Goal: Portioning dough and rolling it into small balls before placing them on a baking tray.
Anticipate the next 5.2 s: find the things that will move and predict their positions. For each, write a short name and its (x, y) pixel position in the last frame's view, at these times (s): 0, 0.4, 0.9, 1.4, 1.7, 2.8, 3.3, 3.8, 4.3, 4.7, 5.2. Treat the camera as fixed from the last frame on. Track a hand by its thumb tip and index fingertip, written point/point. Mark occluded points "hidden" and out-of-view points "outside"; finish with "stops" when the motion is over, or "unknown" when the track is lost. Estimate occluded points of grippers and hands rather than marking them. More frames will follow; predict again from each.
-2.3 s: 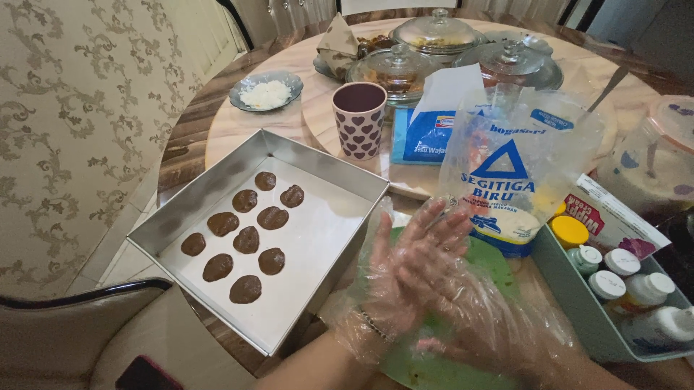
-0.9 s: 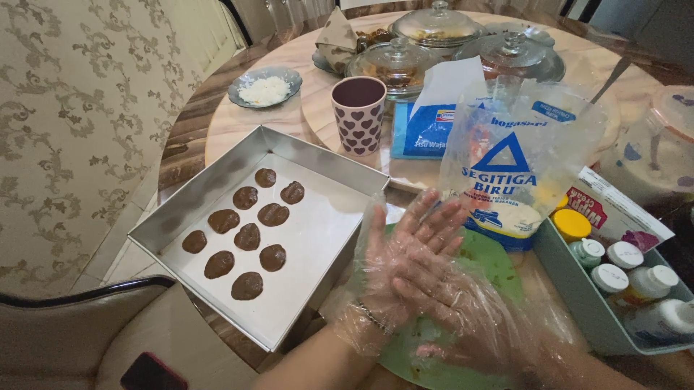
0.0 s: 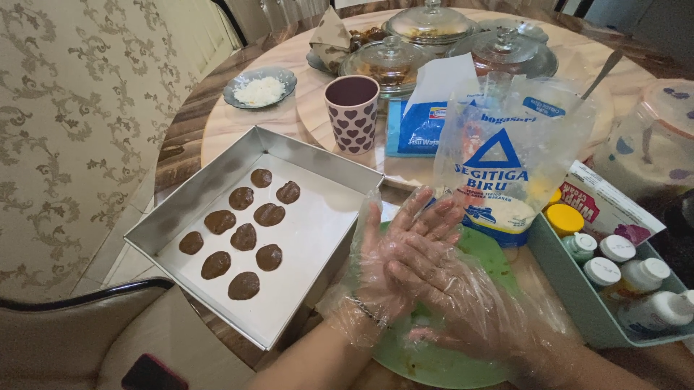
left hand: (373, 202)/(430, 189) (370, 201)/(429, 188) (364, 199)/(421, 187) (354, 196)/(410, 180) stops
right hand: (403, 333)/(391, 270) (408, 328)/(393, 266) (414, 318)/(404, 260) (418, 303)/(407, 250) (418, 300)/(404, 252) (415, 297)/(403, 246) (416, 298)/(405, 246) (416, 299)/(404, 249) (418, 298)/(402, 247) (416, 296)/(405, 245) (424, 288)/(411, 245)

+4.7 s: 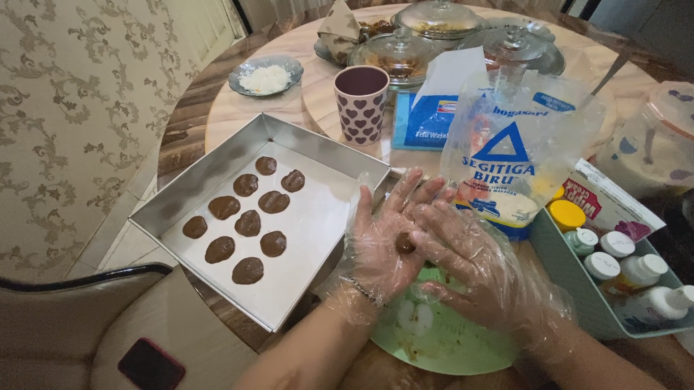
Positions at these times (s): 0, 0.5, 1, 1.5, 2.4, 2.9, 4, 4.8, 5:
small chocolate dough piece: (404, 243) (406, 243) (414, 248) (424, 261) (429, 266) (432, 269) hidden hidden hidden
left hand: (363, 185)/(421, 173) (363, 183)/(421, 170) (374, 186)/(431, 176) (378, 191)/(442, 191) (387, 204)/(441, 197) (400, 200)/(445, 192) (384, 202)/(449, 203) (378, 205)/(449, 206) (379, 205)/(441, 200)
right hand: (420, 285)/(412, 234) (429, 277)/(418, 235) (467, 252)/(439, 199) (418, 206)/(390, 176) (468, 217)/(464, 184) (428, 193)/(439, 216) (442, 235)/(450, 225) (473, 237)/(476, 200) (469, 229)/(476, 193)

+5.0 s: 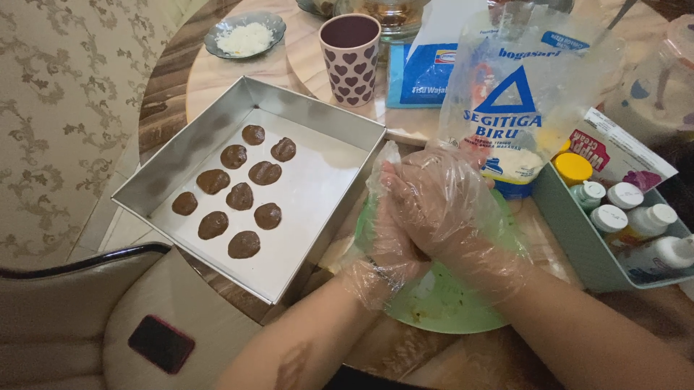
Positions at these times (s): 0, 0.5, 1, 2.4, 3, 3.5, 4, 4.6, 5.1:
small chocolate dough piece: hidden (415, 218) (396, 200) (393, 195) (391, 175) (302, 186) (306, 189) (301, 185) (301, 185)
left hand: (374, 167)/(440, 158) (353, 148)/(399, 128) (358, 148)/(388, 124) (321, 138)/(350, 104) (153, 299)/(179, 190) outside/(79, 375) outside/(50, 378) (103, 370)/(114, 352) (361, 353)/(373, 321)
right hand: (470, 185)/(478, 146) (455, 118)/(438, 130) (399, 180)/(396, 164) (400, 187)/(406, 175) (399, 170)/(402, 161) (291, 182)/(298, 177) (290, 181)/(303, 175) (360, 138)/(364, 137) (553, 214)/(523, 205)

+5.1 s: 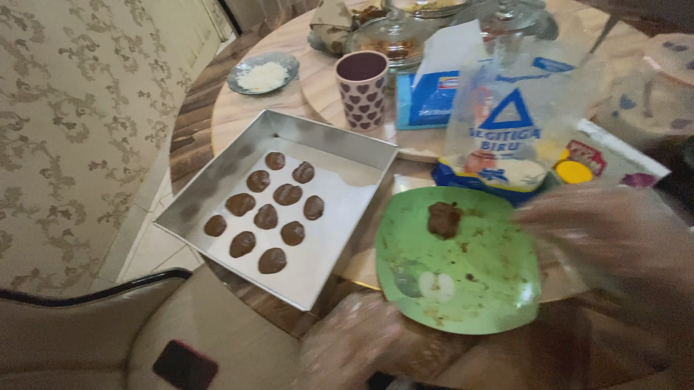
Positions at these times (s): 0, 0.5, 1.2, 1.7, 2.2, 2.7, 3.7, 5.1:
left hand: (373, 365)/(383, 334) (447, 352)/(442, 300) stops
right hand: (543, 226)/(517, 220) (480, 215)/(459, 192) (474, 204)/(466, 200) (476, 202)/(470, 203) (477, 202)/(471, 205) (459, 220)/(459, 219) (479, 222)/(462, 223) (477, 271)/(483, 275)

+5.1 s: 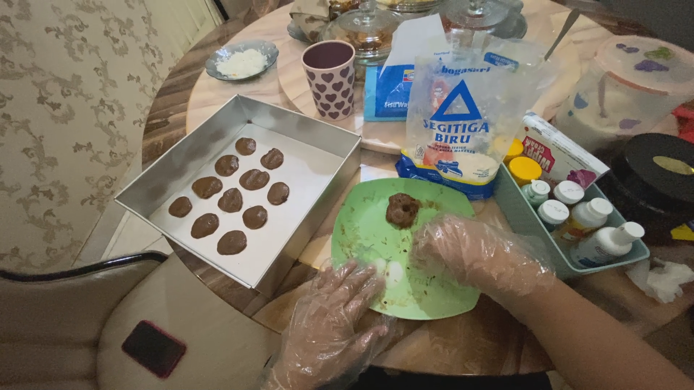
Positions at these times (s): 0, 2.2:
right hand: (425, 255)/(432, 259) (412, 253)/(402, 250)

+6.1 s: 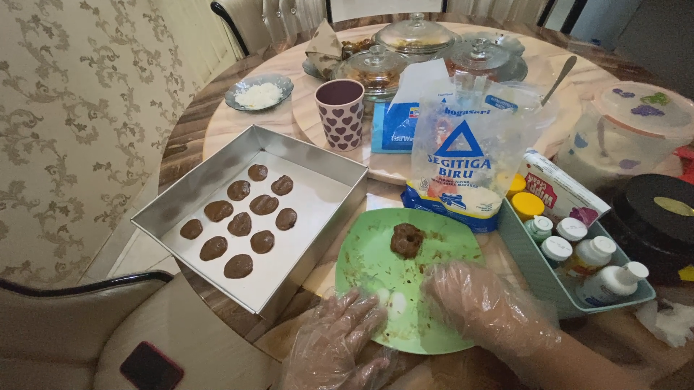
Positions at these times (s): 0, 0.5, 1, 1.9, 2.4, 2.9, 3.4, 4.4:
right hand: (408, 302)/(411, 298) (433, 292)/(443, 226) (358, 315)/(369, 299) (472, 231)/(427, 248) (456, 308)/(458, 313) (430, 252)/(422, 252) (419, 256)/(410, 221) (414, 241)/(404, 233)

